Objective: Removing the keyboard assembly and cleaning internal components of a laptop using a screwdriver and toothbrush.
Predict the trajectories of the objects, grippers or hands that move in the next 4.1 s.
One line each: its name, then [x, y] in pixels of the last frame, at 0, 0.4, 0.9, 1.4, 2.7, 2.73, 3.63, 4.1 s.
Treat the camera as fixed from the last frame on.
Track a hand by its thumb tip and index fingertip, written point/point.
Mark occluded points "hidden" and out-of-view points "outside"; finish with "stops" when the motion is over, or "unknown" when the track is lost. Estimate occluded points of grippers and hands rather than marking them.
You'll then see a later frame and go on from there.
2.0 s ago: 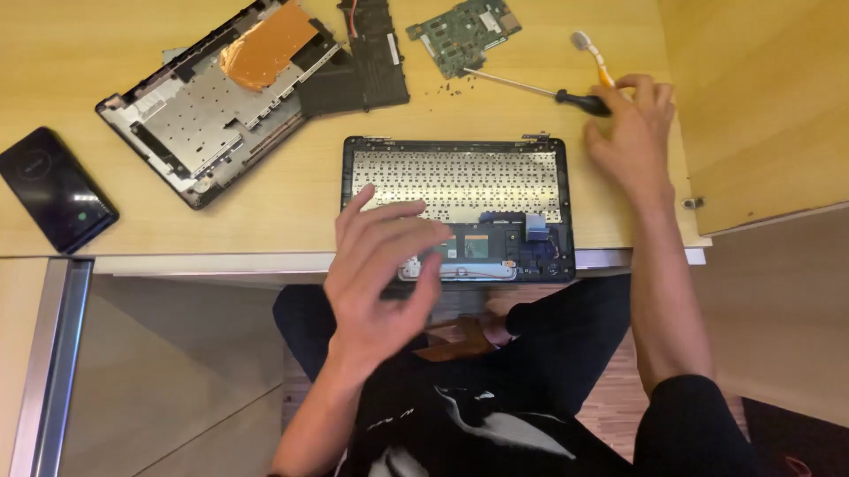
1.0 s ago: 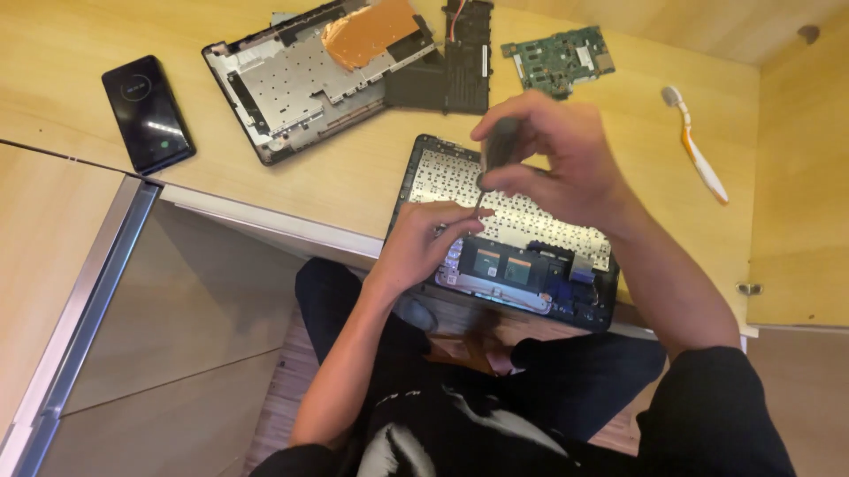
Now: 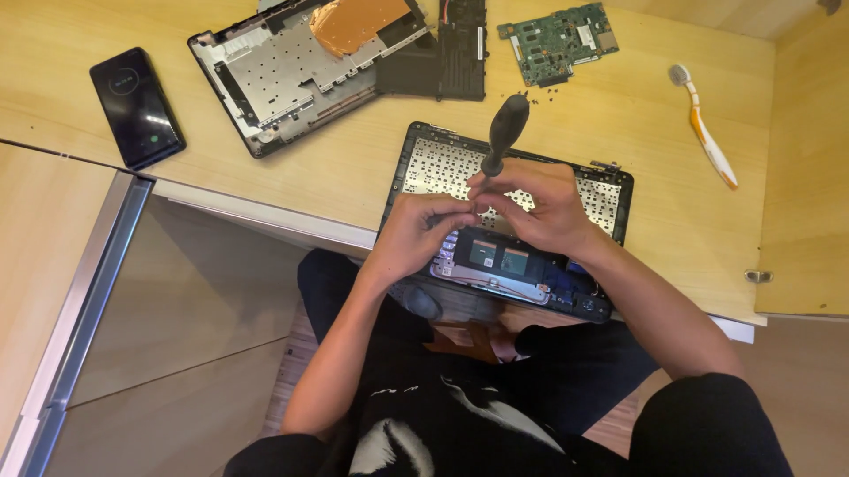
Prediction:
black-handled screwdriver: [492, 162] [495, 176] [492, 169] [507, 204] [496, 182] [496, 184] [592, 131] [738, 43]
left hand: [474, 218]/[485, 210] [477, 221]/[481, 216] [480, 222]/[475, 217] [473, 231]/[490, 209] [475, 233]/[479, 211] [474, 231]/[480, 209] [472, 217]/[475, 197] [508, 99]/[523, 85]
right hand: [476, 194]/[467, 186] [475, 202]/[470, 206] [472, 203]/[467, 203] [469, 225]/[469, 220] [471, 214]/[465, 209] [471, 213]/[464, 208] [510, 176]/[502, 177] [631, 80]/[623, 82]

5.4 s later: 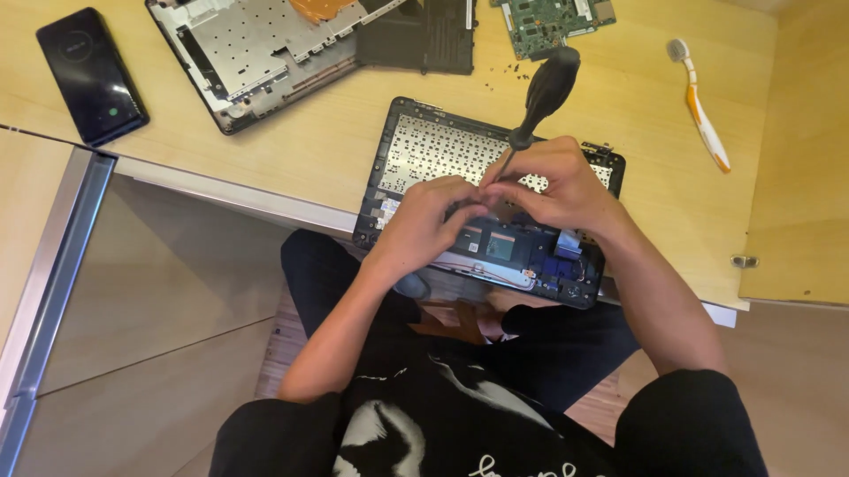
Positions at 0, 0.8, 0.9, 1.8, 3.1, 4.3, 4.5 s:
black-handled screwdriver: [521, 136] [516, 165] [516, 167] [517, 159] [506, 166] [578, 125] [655, 93]
left hand: [485, 212]/[491, 207] [476, 213]/[488, 217] [478, 213]/[490, 216] [483, 221]/[482, 209] [481, 215]/[485, 211] [472, 208]/[489, 184] [478, 182]/[496, 157]
right hand: [485, 186]/[481, 190] [476, 205]/[473, 211] [481, 205]/[477, 211] [474, 205]/[468, 204] [470, 203]/[465, 199] [504, 167]/[501, 163] [563, 124]/[556, 117]

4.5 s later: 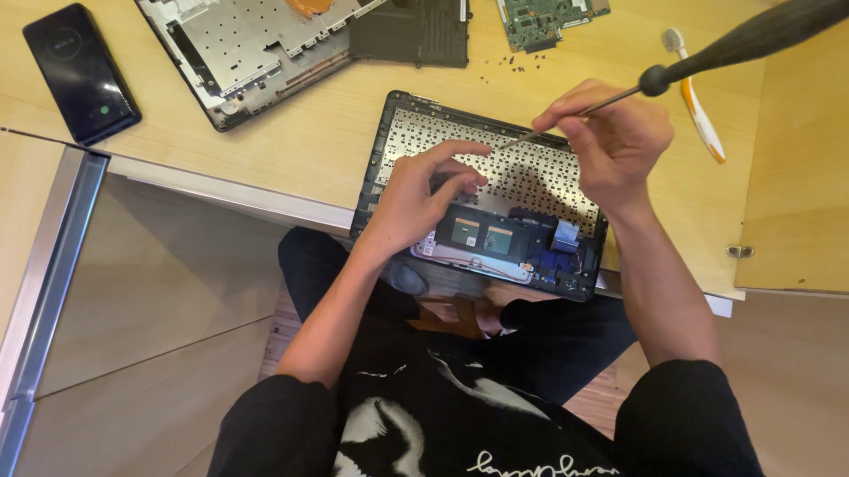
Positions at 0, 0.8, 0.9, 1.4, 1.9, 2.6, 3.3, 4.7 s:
black-handled screwdriver: [654, 81] [622, 50] [621, 51] [625, 49] [638, 96] [527, 172] [580, 172] [568, 187]
left hand: [475, 173]/[493, 148] [458, 67]/[478, 53] [465, 62]/[483, 46] [467, 49]/[499, 51] [527, 179]/[535, 176] [515, 219]/[522, 215] [523, 227]/[526, 221] [522, 227]/[526, 224]
right hand: [561, 113]/[554, 107] [563, 76]/[560, 76] [563, 77]/[559, 79] [568, 76]/[568, 76] [553, 136]/[549, 132] [508, 195]/[514, 205] [533, 209]/[536, 219] [528, 219]/[525, 220]

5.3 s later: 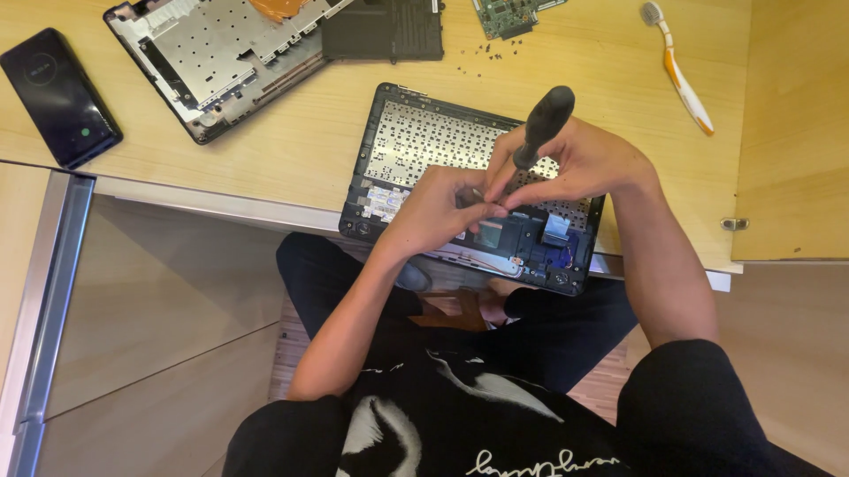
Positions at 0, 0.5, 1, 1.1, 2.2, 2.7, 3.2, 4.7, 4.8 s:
black-handled screwdriver: [527, 156] [600, 77] [672, 20] outside outside outside [629, 163] [564, 178] [582, 169]
left hand: [503, 214]/[504, 211] [504, 203]/[512, 188] [491, 179]/[505, 177] [489, 165]/[505, 161] [468, 70]/[466, 59] [479, 216]/[500, 165] [516, 211]/[531, 205] [529, 223]/[521, 221] [534, 221]/[519, 221]
right hand: [499, 204]/[488, 202] [532, 150]/[524, 148] [574, 94]/[563, 94] [594, 57]/[583, 58] outside/[610, 6] [598, 65]/[587, 55] [562, 188]/[554, 189] [528, 213]/[525, 223] [531, 211]/[520, 212]

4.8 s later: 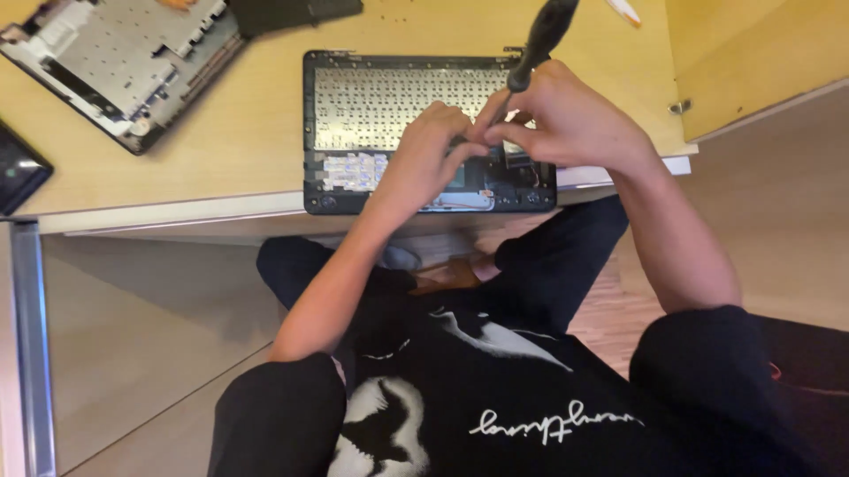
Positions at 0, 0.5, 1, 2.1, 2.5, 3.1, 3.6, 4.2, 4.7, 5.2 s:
black-handled screwdriver: [520, 78] [510, 83] [520, 86] [532, 102] [509, 92] [605, 36] outside [657, 15] [643, 71] [533, 98]
left hand: [490, 147]/[477, 152] [492, 151]/[480, 151] [494, 146]/[498, 138] [487, 150]/[494, 143] [491, 150]/[486, 138] [481, 123]/[479, 95] [455, 107]/[463, 95] [461, 166]/[458, 171] [368, 4]/[364, 5] outside
right hand: [483, 134]/[473, 139] [481, 114]/[490, 129] [490, 121]/[490, 131] [482, 131]/[480, 116] [478, 123]/[475, 114] [520, 81]/[520, 79] [588, 11]/[587, 5] [577, 28]/[575, 30] [590, 43]/[582, 39] [573, 51]/[561, 47]

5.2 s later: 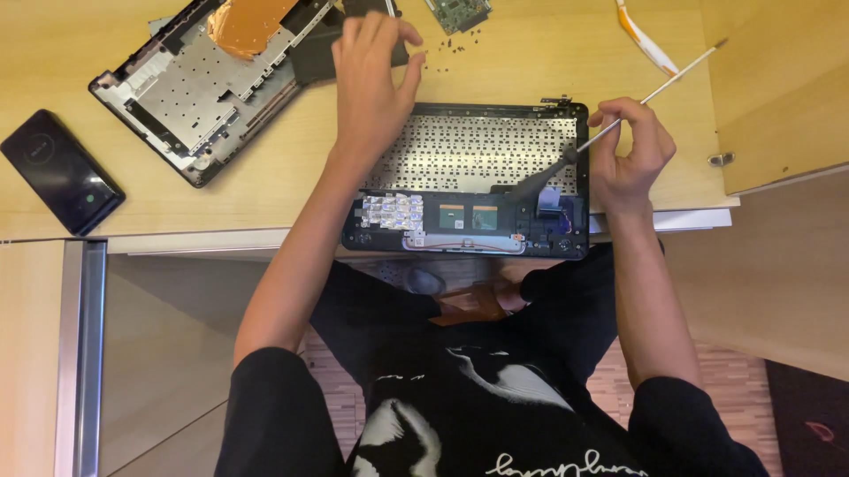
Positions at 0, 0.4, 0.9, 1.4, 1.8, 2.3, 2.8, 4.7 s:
black-handled screwdriver: [573, 154] [642, 149] [645, 158] [645, 151] [638, 145] [643, 142] [603, 112] [575, 71]
black touchpad module with green patches: [468, 217] [468, 217] [468, 217] [468, 217] [478, 218] [477, 174] [475, 49] [511, 60]
left hand: [420, 60]/[418, 53] [464, 242]/[459, 193] [501, 261]/[460, 195] [497, 260]/[461, 194] [500, 265]/[473, 196] [479, 169]/[490, 158] [481, 34]/[485, 17] unknown
right hand: [615, 112]/[604, 108] [630, 120]/[611, 130] [623, 122]/[608, 140] [618, 119]/[603, 137] [610, 117]/[597, 137] [613, 115]/[599, 131] [619, 99]/[619, 128] [614, 108]/[597, 91]

